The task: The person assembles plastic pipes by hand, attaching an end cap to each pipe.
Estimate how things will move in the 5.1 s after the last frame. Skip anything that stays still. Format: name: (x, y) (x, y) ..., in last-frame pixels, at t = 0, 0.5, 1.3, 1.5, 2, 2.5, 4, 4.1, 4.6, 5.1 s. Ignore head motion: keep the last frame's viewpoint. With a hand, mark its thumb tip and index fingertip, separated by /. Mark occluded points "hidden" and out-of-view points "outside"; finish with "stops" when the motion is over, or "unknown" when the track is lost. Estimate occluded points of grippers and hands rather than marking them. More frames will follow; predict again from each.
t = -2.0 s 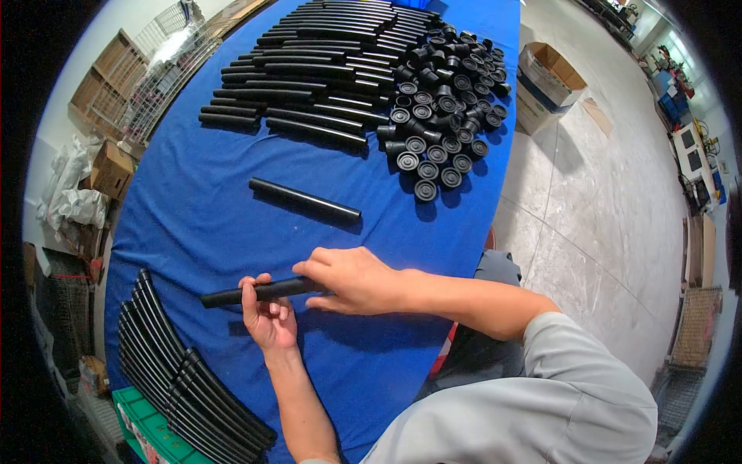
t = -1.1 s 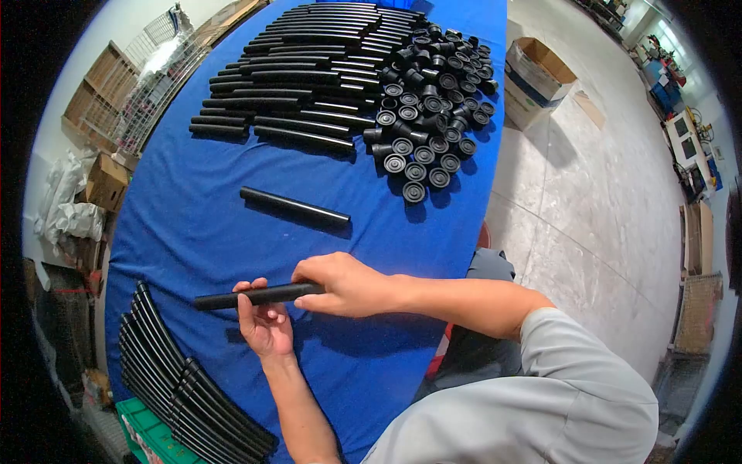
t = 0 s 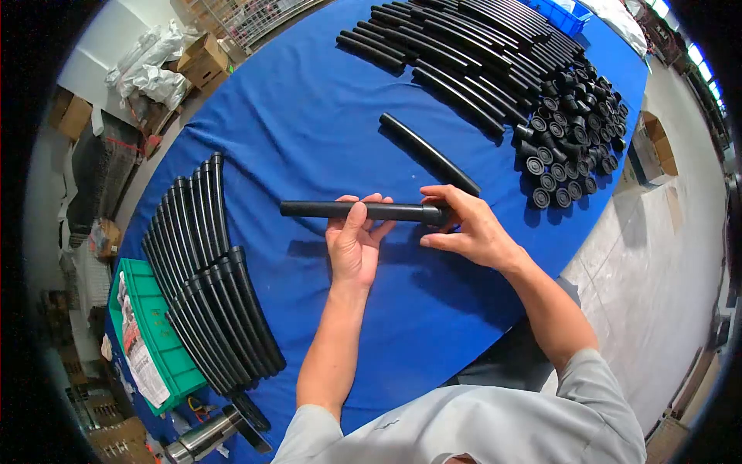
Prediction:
right hand: (425, 242)/(425, 192) (411, 223)/(412, 202) (411, 233)/(412, 206) (414, 235)/(414, 227) (415, 237)/(408, 213) (414, 238)/(414, 210) (414, 250)/(415, 215) (418, 256)/(415, 232) (421, 241)/(423, 217) (418, 249)/(419, 220)

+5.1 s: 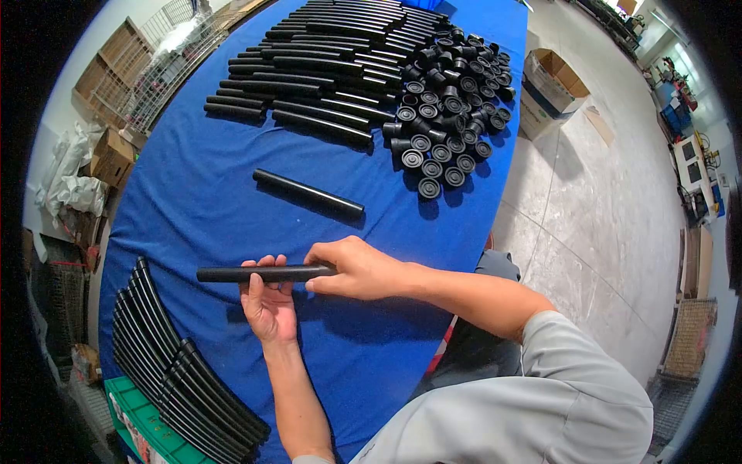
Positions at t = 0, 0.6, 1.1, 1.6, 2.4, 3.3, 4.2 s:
black plastic pipe with end cap: (268, 274) (267, 275) (260, 269) (267, 330) (138, 332) hidden hidden
left hand: (254, 277)/(250, 263) (252, 277)/(249, 263) (264, 267)/(271, 268) (277, 337)/(273, 321) (139, 320)/(135, 322) (184, 225)/(167, 220) (347, 76)/(366, 56)
right hand: (318, 291)/(309, 264) (316, 290)/(307, 261) (317, 284)/(322, 270) (323, 315)/(310, 293) (316, 299)/(292, 253) (322, 312)/(326, 291) (348, 316)/(345, 312)

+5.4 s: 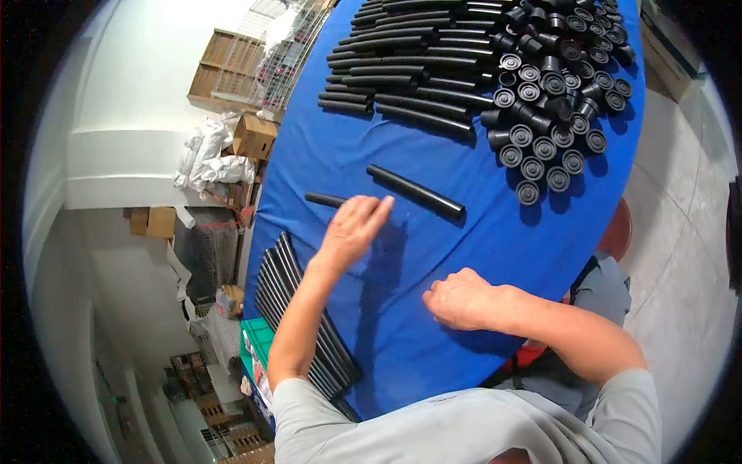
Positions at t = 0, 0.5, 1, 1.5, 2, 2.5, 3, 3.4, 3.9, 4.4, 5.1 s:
short black plastic pipe: (344, 204) (378, 213) stops
short black plastic pipe: hidden hidden hidden (386, 71) (373, 83) (339, 208) (373, 219) stops
short black plastic pipe: hidden hidden hidden hidden hidden hidden hidden (384, 72) (391, 71) (348, 134) (373, 235)
left hand: (373, 222)/(390, 198) (398, 236)/(413, 214) (392, 149)/(393, 132) (416, 82)/(377, 63) (396, 82)/(380, 74) (370, 228)/(351, 208) (406, 246)/(380, 218) (420, 94)/(383, 77) (420, 70)/(392, 63) (368, 144)/(348, 128) (387, 250)/(367, 234)

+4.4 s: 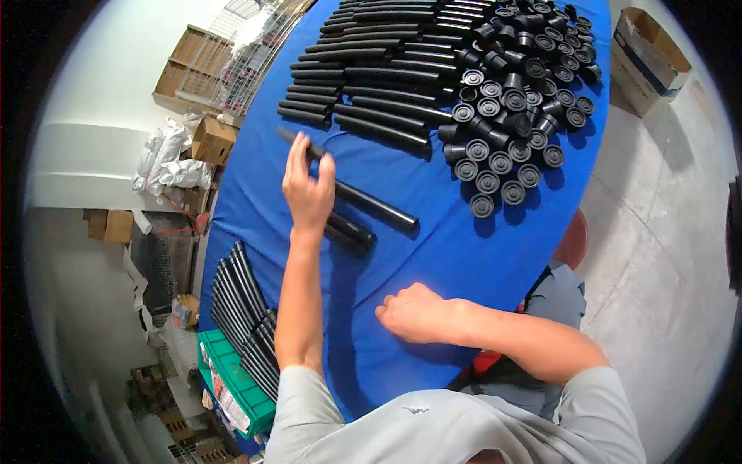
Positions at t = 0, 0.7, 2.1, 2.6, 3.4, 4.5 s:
short black plastic pipe: (306, 144) (327, 246) (327, 246) (327, 246) (327, 246) (321, 261)
left hand: (325, 155)/(306, 138) (341, 261)/(321, 245) (292, 130)/(279, 133) (286, 134)/(274, 137) (291, 232)/(278, 221) (324, 272)/(299, 248)
right hand: (400, 323)/(396, 317) (391, 327)/(393, 315) (396, 321)/(391, 313) (388, 327)/(391, 314) (409, 282)/(413, 275) (428, 279)/(402, 254)

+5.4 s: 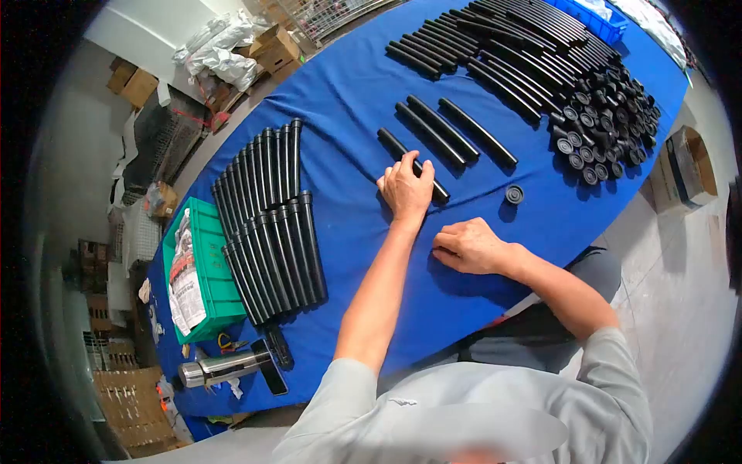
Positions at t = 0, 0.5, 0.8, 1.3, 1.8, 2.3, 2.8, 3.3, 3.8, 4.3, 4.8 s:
short black plastic pipe: (413, 165) (408, 216) (436, 257) (455, 293) (461, 278) (456, 286) (453, 282) (453, 253) (442, 264) (438, 259) (433, 259)
left hand: (427, 164)/(416, 156) (416, 215)/(403, 207) (433, 268)/(419, 244) (437, 311)/(432, 293) (437, 305)/(430, 276) (430, 303)/(422, 289) (426, 307)/(416, 287) (428, 282)/(426, 262) (418, 296)/(413, 278) (413, 297)/(406, 278) (412, 295)/(406, 277)
right hand: (439, 254)/(447, 249) (456, 282)/(446, 232) (471, 270)/(463, 252) (472, 299)/(449, 282) (470, 293)/(460, 283) (466, 298)/(455, 277) (463, 296)/(447, 276) (459, 265)/(454, 252) (454, 275)/(444, 261) (455, 268)/(447, 258) (447, 274)/(430, 244)

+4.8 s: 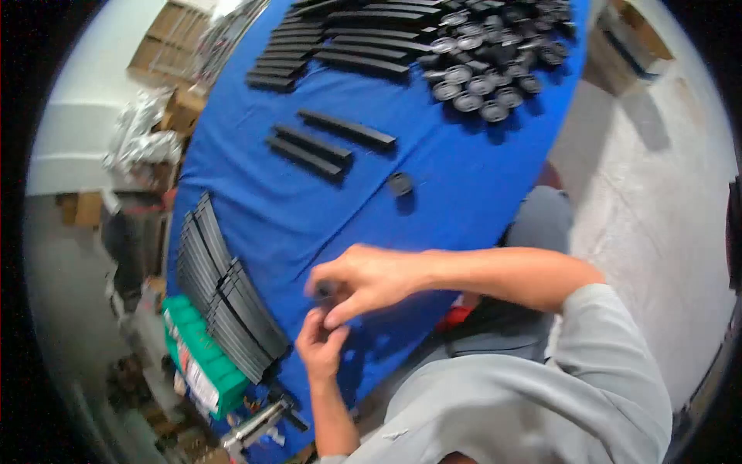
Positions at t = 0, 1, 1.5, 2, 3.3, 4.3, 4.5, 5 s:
short black plastic pipe: (325, 304) (335, 299) (336, 304) (334, 306) (340, 320) stops
left hand: (344, 327)/(331, 312) (338, 314)/(320, 303) (337, 327)/(327, 305) (345, 330)/(335, 311) (341, 342)/(337, 326) (335, 342)/(344, 330) (331, 340)/(343, 326) (338, 342)/(343, 329)
right hand: (334, 321)/(316, 291) (334, 316)/(321, 298) (340, 318)/(330, 302) (339, 318)/(330, 299) (352, 329)/(336, 316) (350, 326)/(340, 312) (347, 325)/(351, 311) (346, 326)/(346, 308)

